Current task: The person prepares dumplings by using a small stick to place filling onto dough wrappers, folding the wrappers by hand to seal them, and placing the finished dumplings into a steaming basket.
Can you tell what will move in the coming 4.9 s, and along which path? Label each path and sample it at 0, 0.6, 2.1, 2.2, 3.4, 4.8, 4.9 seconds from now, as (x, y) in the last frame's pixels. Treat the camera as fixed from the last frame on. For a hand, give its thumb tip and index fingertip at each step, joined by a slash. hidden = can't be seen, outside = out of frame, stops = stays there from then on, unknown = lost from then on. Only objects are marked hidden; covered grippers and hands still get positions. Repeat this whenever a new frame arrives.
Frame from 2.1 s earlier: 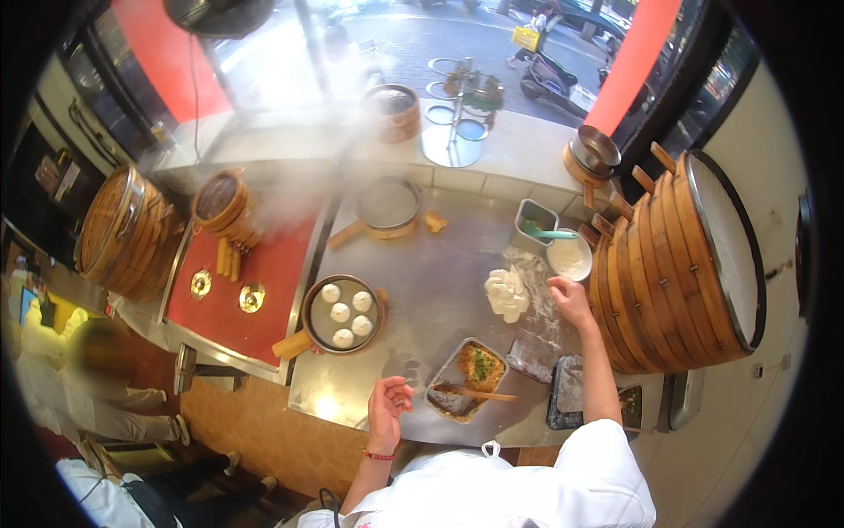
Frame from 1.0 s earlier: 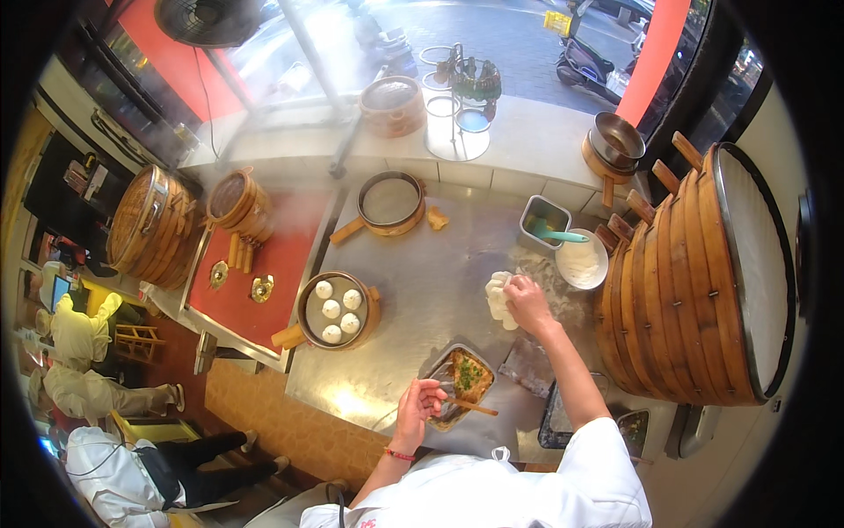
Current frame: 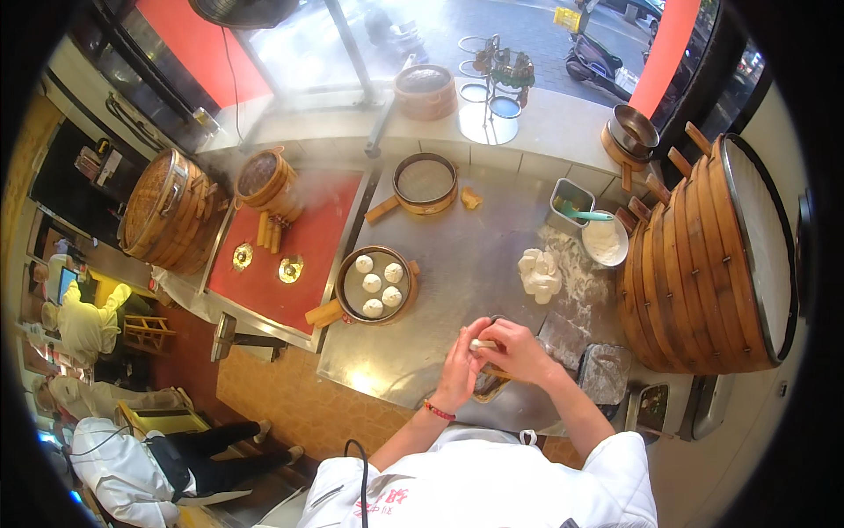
white dough wrapper: (483, 345) hidden (462, 376) (461, 377) (477, 404) (485, 408) (478, 410)
left hand: (460, 328)/(483, 319) (448, 345)/(480, 337) (461, 364)/(473, 358) (461, 365)/(472, 358) (480, 399)/(486, 396) (487, 402)/(494, 402) (480, 402)/(487, 402)
right hand: (485, 347)/(485, 339) (465, 326)/(469, 317) (518, 385)/(520, 372) (527, 382)/(530, 370) (537, 381)/(532, 374) (533, 387)/(525, 380) (542, 387)/(535, 380)

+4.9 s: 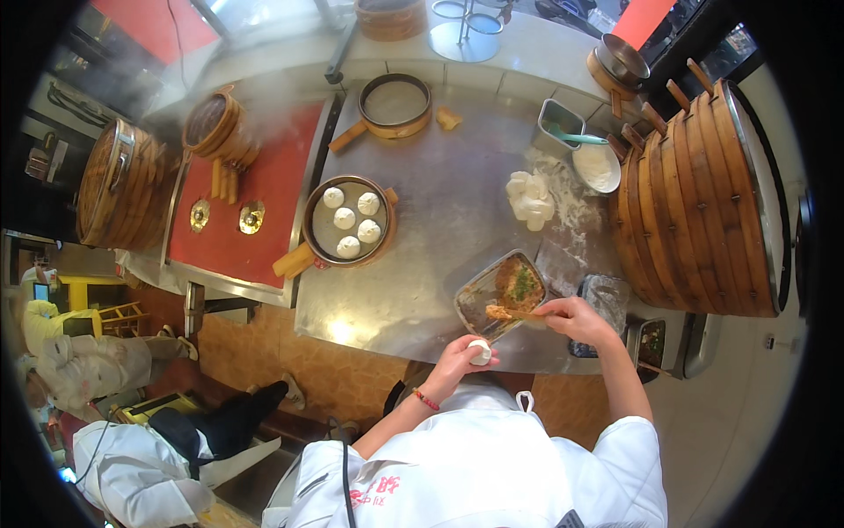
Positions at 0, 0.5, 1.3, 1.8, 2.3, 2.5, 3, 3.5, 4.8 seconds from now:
white dough wrapper: (479, 352) (475, 348) (479, 341) (499, 297) (499, 297) (490, 295) (491, 298) (485, 297) (493, 318)
left hand: (481, 344)/(488, 343) (475, 343)/(482, 340) (477, 334)/(486, 331) (474, 280)/(509, 282) (487, 282)/(500, 280) (492, 289)/(497, 278) (487, 295)/(496, 279) (479, 288)/(490, 282) (501, 315)/(506, 301)
right hand: (547, 324)/(538, 316) (540, 318)/(537, 314) (536, 343)/(529, 331) (523, 348)/(525, 329) (546, 341)/(547, 325) (536, 343)/(535, 331) (539, 348)/(537, 334) (532, 356)/(531, 340) (509, 316)/(508, 311)

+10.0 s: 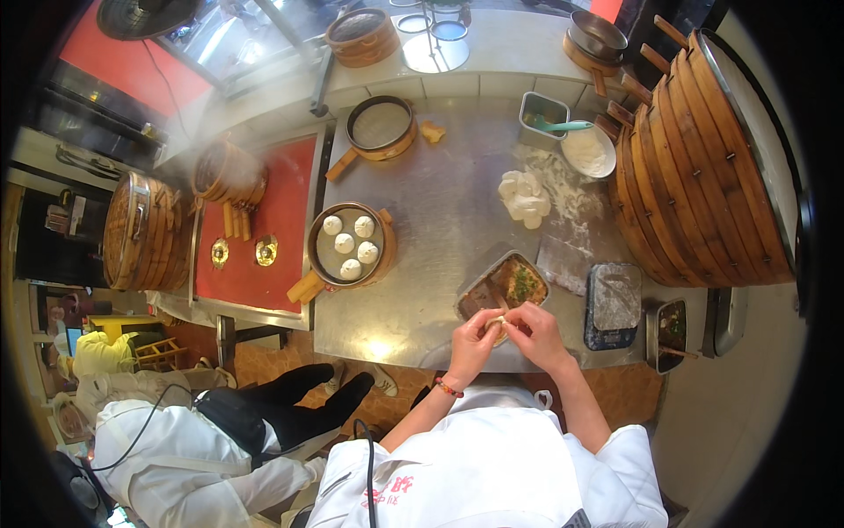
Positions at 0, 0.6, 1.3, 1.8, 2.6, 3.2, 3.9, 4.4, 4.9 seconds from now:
left hand: (498, 324)/(502, 312) (488, 313)/(502, 303) (495, 321)/(499, 308) (486, 315)/(496, 299) (489, 317)/(492, 304) stops

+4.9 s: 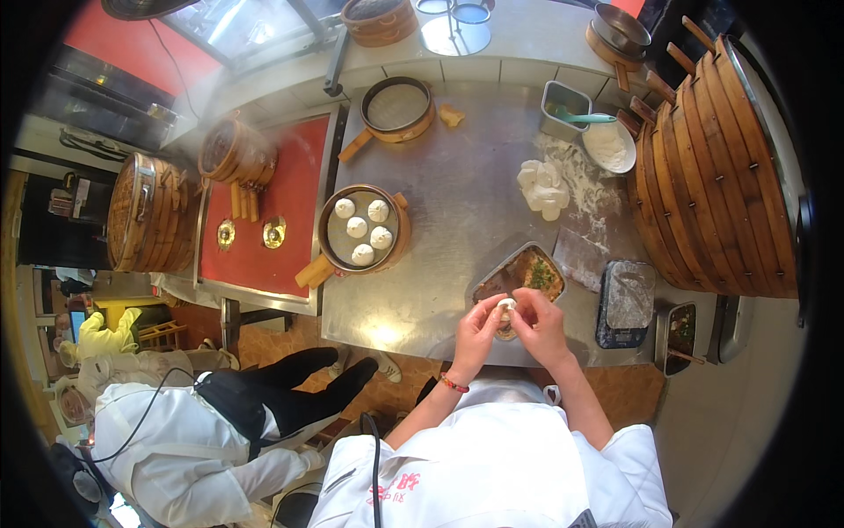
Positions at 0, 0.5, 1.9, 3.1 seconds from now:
white dough wrapper: (506, 309) (507, 310) (492, 314) (399, 288)
left hand: (502, 310)/(505, 294) (502, 313)/(504, 295) (468, 287)/(501, 301) (374, 306)/(407, 293)
right hand: (513, 313)/(516, 307) (510, 315)/(513, 312) (504, 318)/(508, 315) (407, 285)/(408, 283)

